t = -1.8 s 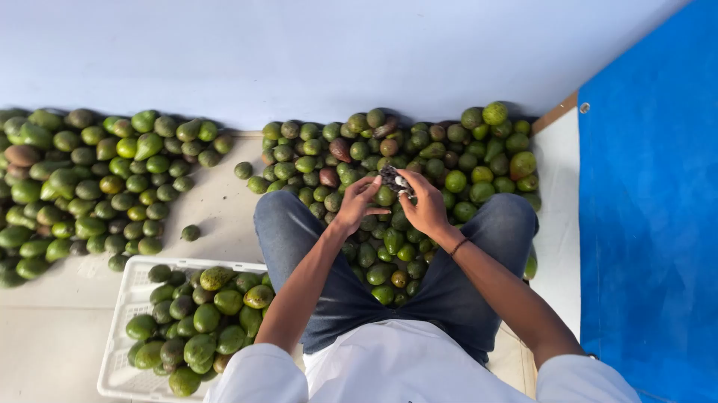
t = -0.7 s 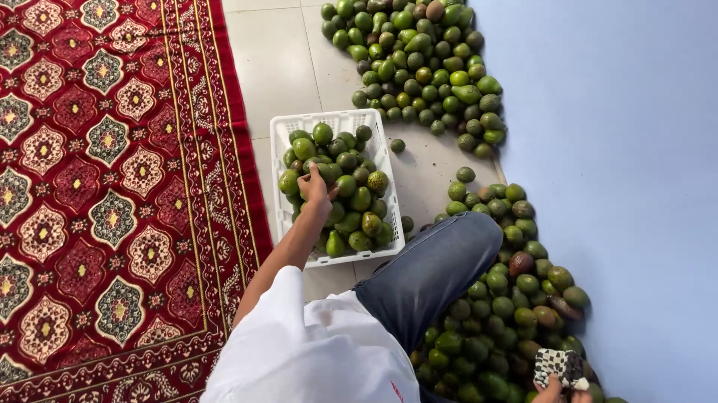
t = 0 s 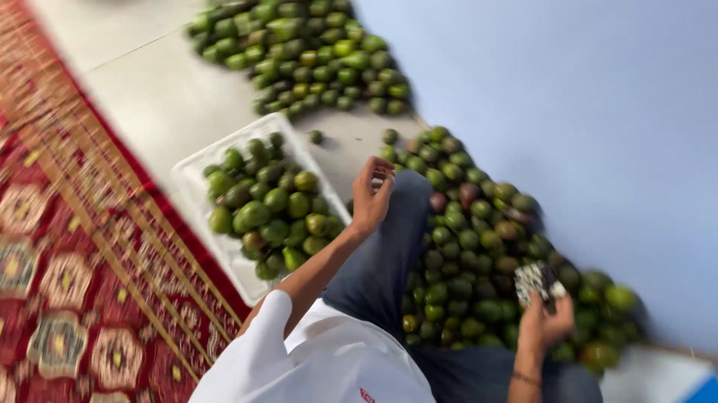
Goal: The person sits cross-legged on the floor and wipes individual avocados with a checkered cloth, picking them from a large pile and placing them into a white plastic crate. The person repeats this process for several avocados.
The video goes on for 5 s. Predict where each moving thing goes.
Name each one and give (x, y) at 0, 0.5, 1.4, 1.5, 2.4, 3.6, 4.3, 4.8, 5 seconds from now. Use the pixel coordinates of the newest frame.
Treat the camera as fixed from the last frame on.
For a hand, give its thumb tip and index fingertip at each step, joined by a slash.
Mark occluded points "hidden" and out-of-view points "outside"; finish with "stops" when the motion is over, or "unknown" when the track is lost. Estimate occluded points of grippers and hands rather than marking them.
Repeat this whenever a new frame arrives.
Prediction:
black-and-white checkered cloth: (537, 284) (517, 319) (502, 311) (506, 310) (509, 273) (519, 274) stops
small green avocado: hidden hidden hidden (517, 235) (478, 270) (495, 270) (501, 277) (498, 268) (502, 275)
left hand: (389, 177)/(393, 168) (484, 253)/(495, 245) (492, 247)/(500, 248) (500, 247)/(507, 245) (493, 263)/(491, 270) (504, 260)/(502, 270) (509, 264)/(509, 270) (503, 256)/(500, 259) (512, 258)/(511, 269)
right hand: (533, 289)/(553, 284) (513, 325)/(520, 308) (509, 325)/(510, 304) (510, 324)/(512, 304) (507, 296)/(504, 268) (520, 297)/(524, 270) (526, 295)/(537, 271) (520, 295)/(527, 269) (519, 292)/(538, 270)

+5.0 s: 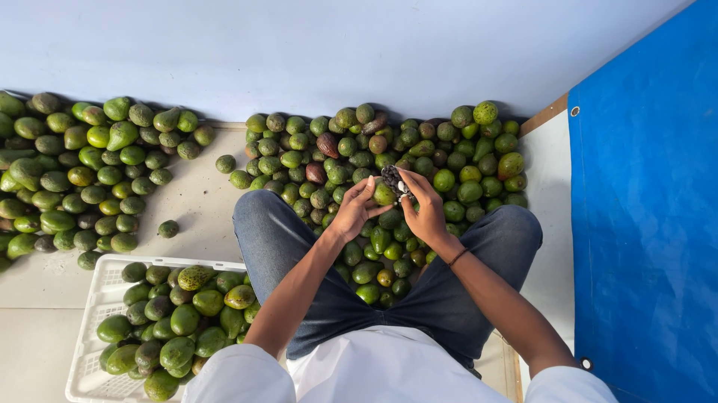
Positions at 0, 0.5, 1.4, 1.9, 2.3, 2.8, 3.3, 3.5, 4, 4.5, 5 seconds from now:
left hand: (375, 176)/(386, 179) (376, 181)/(381, 178) (367, 176)/(377, 174) (368, 178)/(390, 207) (366, 174)/(389, 201) (376, 178)/(383, 173) (375, 179)/(395, 184) (373, 181)/(383, 183) (369, 179)/(389, 195) (382, 184)/(385, 178) (383, 185)/(379, 185)
right hand: (404, 192)/(397, 167) (407, 193)/(397, 168) (402, 195)/(394, 172) (399, 196)/(394, 172) (399, 195)/(397, 171) (407, 190)/(401, 166) (408, 188)/(407, 162) (409, 189)/(405, 164) (400, 201)/(378, 188) (409, 190)/(410, 164) (405, 198)/(400, 175)

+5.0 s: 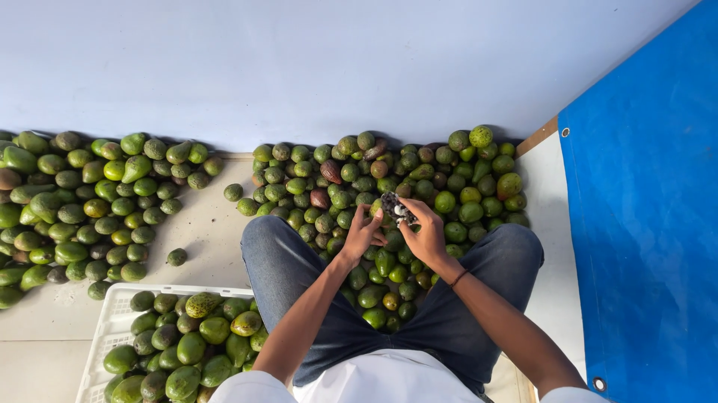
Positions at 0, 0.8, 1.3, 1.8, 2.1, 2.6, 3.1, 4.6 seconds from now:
left hand: (381, 209)/(378, 209) (381, 211)/(376, 204) (373, 203)/(378, 205) (369, 202)/(378, 206) (373, 203)/(377, 208) (373, 203)/(374, 209) (373, 206)/(377, 208) (367, 204)/(388, 225)

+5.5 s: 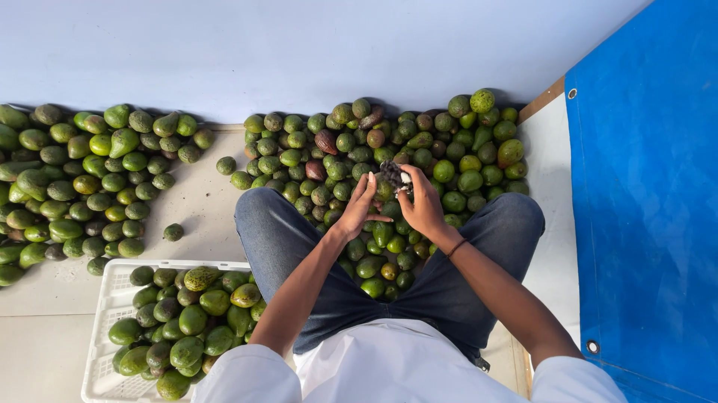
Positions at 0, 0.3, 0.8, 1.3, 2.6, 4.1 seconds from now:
left hand: (375, 175)/(370, 175) (372, 174)/(375, 172) (372, 173)/(396, 185) (366, 174)/(391, 193) (378, 182)/(376, 175) (370, 170)/(377, 170)

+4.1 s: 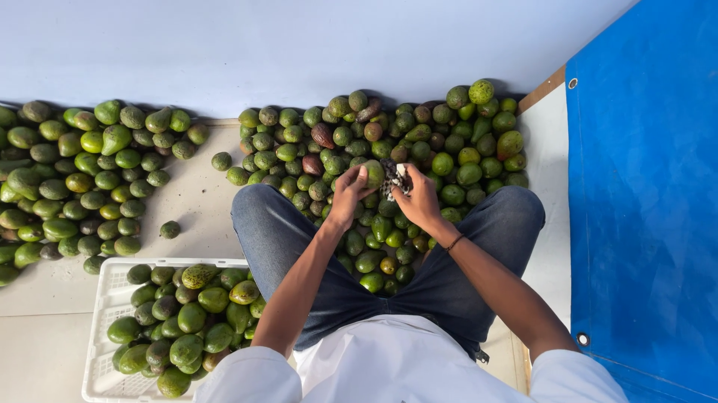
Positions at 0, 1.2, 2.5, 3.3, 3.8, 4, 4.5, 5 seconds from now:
black-and-white checkered cloth: (394, 180) (408, 183) (435, 171) (459, 153) (464, 153) (466, 152) (475, 149) (399, 161)
small green avocado: (371, 174) (256, 184) hidden hidden hidden hidden hidden hidden
elongated green avocado: hidden hidden hidden hidden hidden hidden (447, 118) (375, 164)
left hand: (366, 163)/(373, 163) (244, 187)/(248, 173) (324, 142)/(325, 135) (479, 140)/(466, 134) (478, 133)/(456, 132) (481, 132)/(452, 123) (433, 115)/(433, 124) (377, 183)/(375, 174)
right hand: (393, 187)/(394, 170) (419, 177)/(411, 173) (443, 169)/(445, 167) (471, 154)/(470, 143) (479, 160)/(480, 146) (481, 157)/(484, 143) (484, 153)/(487, 142) (395, 162)/(398, 134)

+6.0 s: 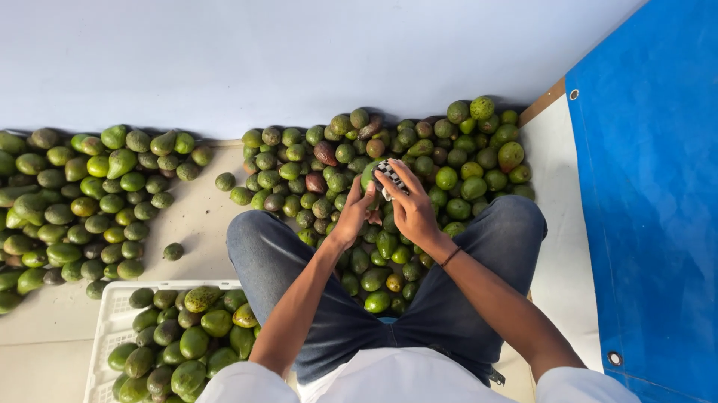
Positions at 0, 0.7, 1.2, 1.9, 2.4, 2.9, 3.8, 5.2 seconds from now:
black-and-white checkered cloth: (390, 178) (397, 177) (400, 175) (388, 180) (388, 172) (375, 185) (391, 169) (398, 185)
elongated green avocado: (374, 177) (376, 176) (380, 177) (368, 171) (367, 169) (360, 161) (376, 175) (375, 174)
left hand: (371, 182)/(377, 175) (368, 177)/(369, 165) (373, 178)/(384, 167) (361, 169)/(379, 171) (359, 166)/(364, 153) (349, 158)/(350, 149) (367, 171)/(374, 162) (376, 178)/(363, 155)
right hand: (395, 190)/(373, 174) (400, 183)/(396, 156) (402, 181)/(402, 153) (393, 188)/(386, 161) (394, 184)/(375, 158) (380, 196)/(361, 177) (399, 181)/(380, 158) (398, 185)/(393, 156)

